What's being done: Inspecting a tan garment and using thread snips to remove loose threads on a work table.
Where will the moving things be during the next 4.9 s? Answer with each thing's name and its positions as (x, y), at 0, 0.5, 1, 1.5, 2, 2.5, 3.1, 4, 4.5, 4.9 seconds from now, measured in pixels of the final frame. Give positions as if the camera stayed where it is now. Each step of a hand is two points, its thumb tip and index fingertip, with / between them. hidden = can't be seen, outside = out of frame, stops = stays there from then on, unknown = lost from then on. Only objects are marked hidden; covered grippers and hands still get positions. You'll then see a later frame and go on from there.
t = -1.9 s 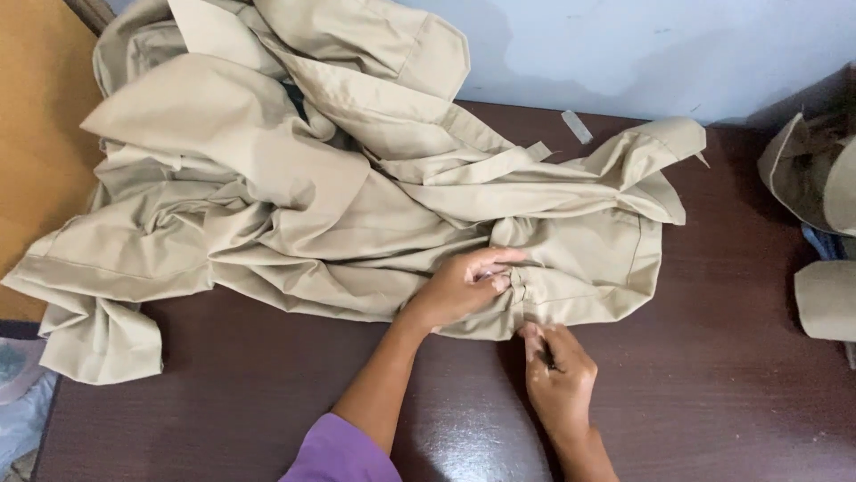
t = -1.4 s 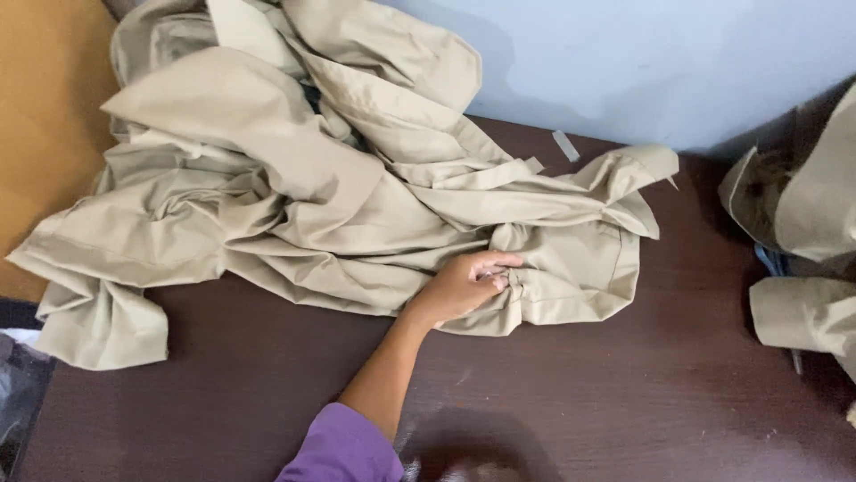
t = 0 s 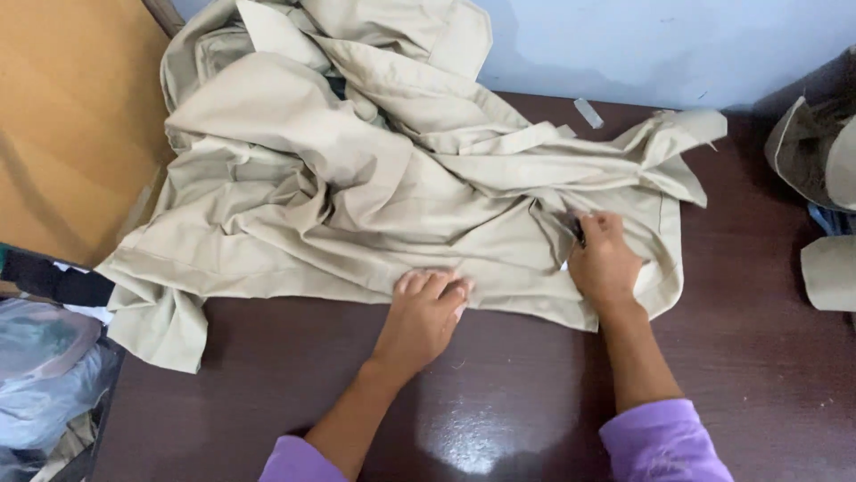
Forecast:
tan long-sleeved shirt: (401, 187) (385, 189) (387, 213) (394, 209) (392, 217) (389, 212) (395, 210) (401, 204) (398, 211) (383, 208)
black thread snips: (579, 233) (553, 246) (523, 261) (493, 297) (462, 335) (458, 351) (668, 210) (671, 195) (578, 289) (540, 276)
left hand: (462, 306)/(470, 289) (442, 278)/(451, 255) (463, 300)/(459, 296) (470, 313)/(439, 244) (438, 290)/(454, 284) (402, 260)/(409, 258) (420, 253)/(426, 259) (420, 253)/(426, 259) (409, 246)/(434, 250) (414, 242)/(439, 252)
right hand: (579, 247)/(582, 223) (445, 448)/(433, 428) (506, 276)/(500, 256) (538, 223)/(535, 181) (480, 331)/(442, 305) (479, 347)/(445, 306) (654, 205)/(650, 199) (673, 208)/(662, 205) (536, 297)/(499, 259) (650, 342)/(634, 316)

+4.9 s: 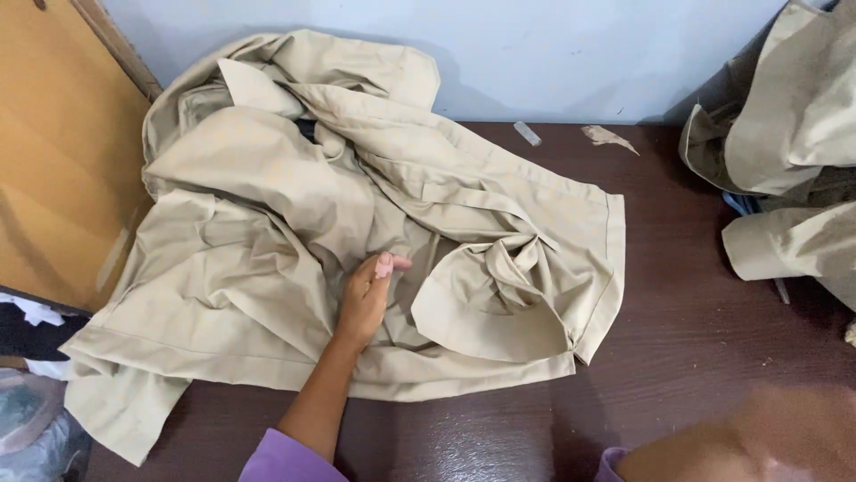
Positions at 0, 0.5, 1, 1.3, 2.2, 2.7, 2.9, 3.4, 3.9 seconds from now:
tan long-sleeved shirt: (354, 228) (359, 235) (353, 241) (355, 240) (355, 238) (351, 239) (350, 240) (353, 242) (348, 247)
black thread snips: (495, 268) (471, 267) (440, 281) (439, 281) (435, 281) (438, 281) (439, 281) (477, 276) hidden
left hand: (385, 255)/(408, 264) (438, 314)/(433, 283) (411, 276)/(407, 257) (412, 275)/(411, 261) (409, 271)/(409, 262) (415, 276)/(415, 263) (414, 277)/(413, 263) (438, 314)/(446, 303) (438, 304)/(451, 304)
right hand: (585, 306)/(572, 288) (451, 271)/(445, 248) (426, 281)/(432, 267) (421, 283)/(435, 268) (425, 282)/(434, 275) (426, 282)/(433, 277) (428, 280)/(434, 276) (458, 272)/(463, 261) (649, 228)/(655, 214)

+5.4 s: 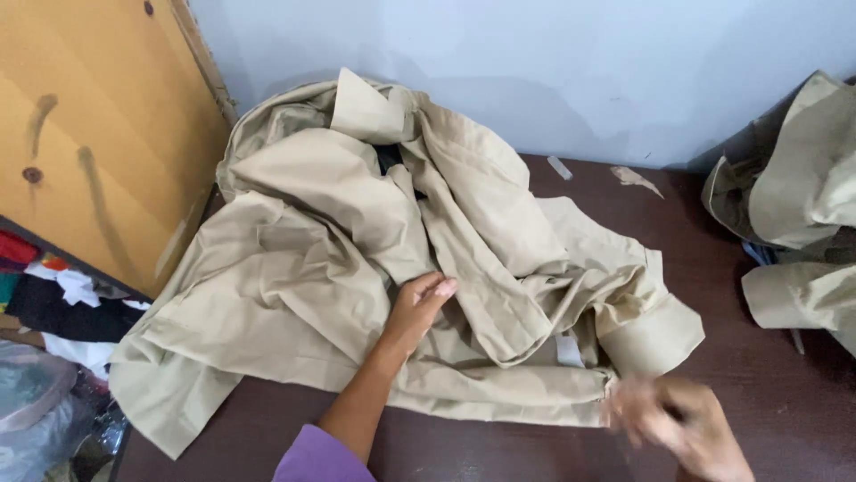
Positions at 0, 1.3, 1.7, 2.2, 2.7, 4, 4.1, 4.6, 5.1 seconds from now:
tan long-sleeved shirt: (401, 268) (454, 269) (443, 301) (461, 303) (390, 320) (457, 234) (480, 283) (466, 293) (465, 287)
black thread snips: (673, 412) hidden (725, 447) (695, 336) (501, 465) hidden hidden (581, 295) (676, 314)
left hand: (454, 280)/(442, 302) (402, 276)/(405, 267) (421, 204)/(426, 177) (455, 169)/(442, 172) (64, 180)/(110, 163) (157, 128)/(164, 148) (273, 273)/(265, 271) (415, 387)/(402, 327) (395, 398)/(351, 330)
right hand: (635, 409)/(621, 405) (817, 328)/(817, 341) (691, 433)/(684, 431) (671, 352)/(647, 326) outside/(486, 454) (773, 235)/(769, 213) (703, 281)/(696, 259) (585, 301)/(587, 282) (654, 301)/(635, 301)

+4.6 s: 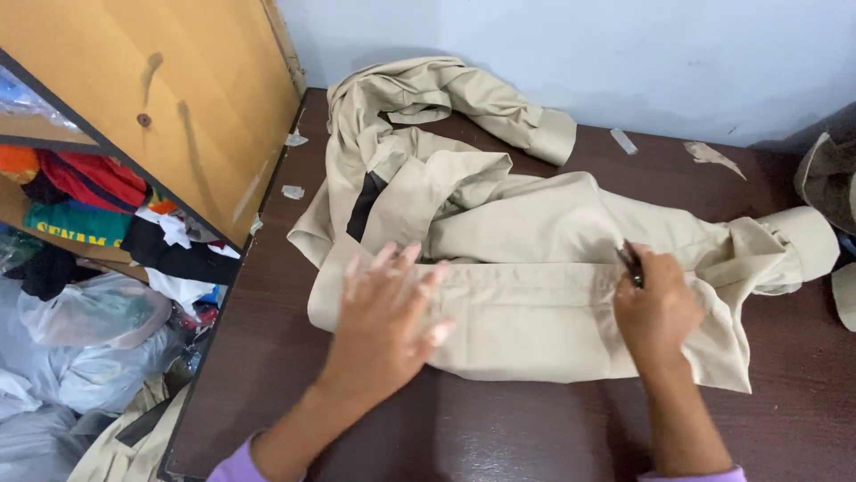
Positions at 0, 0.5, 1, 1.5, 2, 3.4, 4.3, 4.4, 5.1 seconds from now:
tan long-sleeved shirt: (508, 248) (510, 248) (477, 234) (479, 236) (470, 237) (440, 212) (431, 239) (431, 239) (437, 240)
black thread snips: (631, 265) (742, 295) (768, 317) (689, 321) (832, 346) (667, 362) (768, 292) (750, 300) (613, 286)
left hand: (449, 322)/(441, 266) (433, 342)/(398, 276) (309, 274)/(293, 216) (489, 290)/(488, 263) (376, 315)/(382, 271) (496, 329)/(518, 304) (515, 393)/(533, 367) (532, 360)/(542, 343) (544, 277)/(549, 273)
right hand: (636, 271)/(640, 252) (717, 280)/(695, 279) (727, 307)/(717, 304) (646, 311)/(659, 286) (797, 332)/(798, 322) (644, 348)/(630, 335) (761, 299)/(779, 268) (746, 265)/(753, 267) (589, 275)/(584, 272)

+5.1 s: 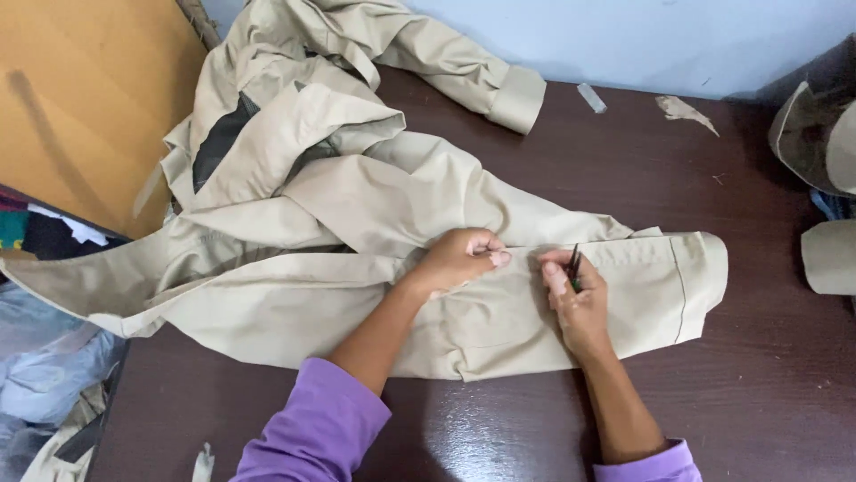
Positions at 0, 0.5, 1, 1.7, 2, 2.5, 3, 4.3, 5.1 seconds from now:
tan long-sleeved shirt: (381, 228) (389, 227) (386, 230) (385, 230) (386, 233) (388, 230) (389, 223) (486, 205) (439, 192)
black thread snips: (574, 269) (528, 295) (518, 286) (536, 285) (528, 287) (524, 286) (529, 290) (639, 202) (389, 237)
left hand: (501, 262)/(506, 256) (505, 260)/(509, 246) (503, 259)/(507, 246) (503, 257)/(505, 247) (504, 261)/(506, 248) (507, 263)/(508, 250) (497, 243)/(512, 244) (143, 331)/(160, 311) (307, 223)/(309, 218)
right hand: (548, 258)/(543, 254) (505, 280)/(509, 268) (502, 288)/(509, 281) (520, 292)/(536, 277) (510, 290)/(527, 278) (509, 291)/(522, 278) (497, 302)/(514, 274) (623, 202)/(639, 183) (365, 231)/(358, 229)

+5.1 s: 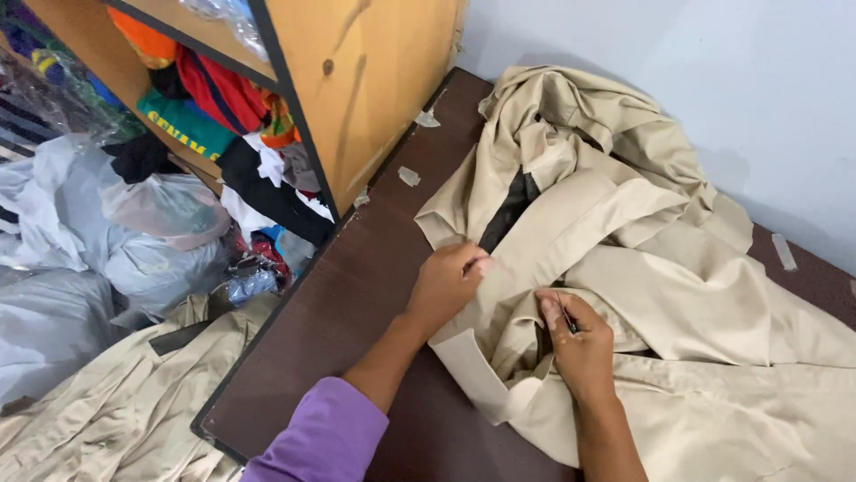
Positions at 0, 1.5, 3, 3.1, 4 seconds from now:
tan long-sleeved shirt: (642, 301) (645, 308) (660, 313) (665, 320) (652, 316)
black thread snips: (567, 317) (786, 225) hidden (741, 395) (709, 341)
left hand: (484, 263)/(486, 259) (463, 185)/(462, 176) (598, 347)/(621, 336) (617, 357)/(634, 353) (503, 271)/(530, 263)
right hand: (544, 300)/(538, 295) (734, 203)/(734, 206) outside (702, 376)/(679, 394) (672, 325)/(678, 331)

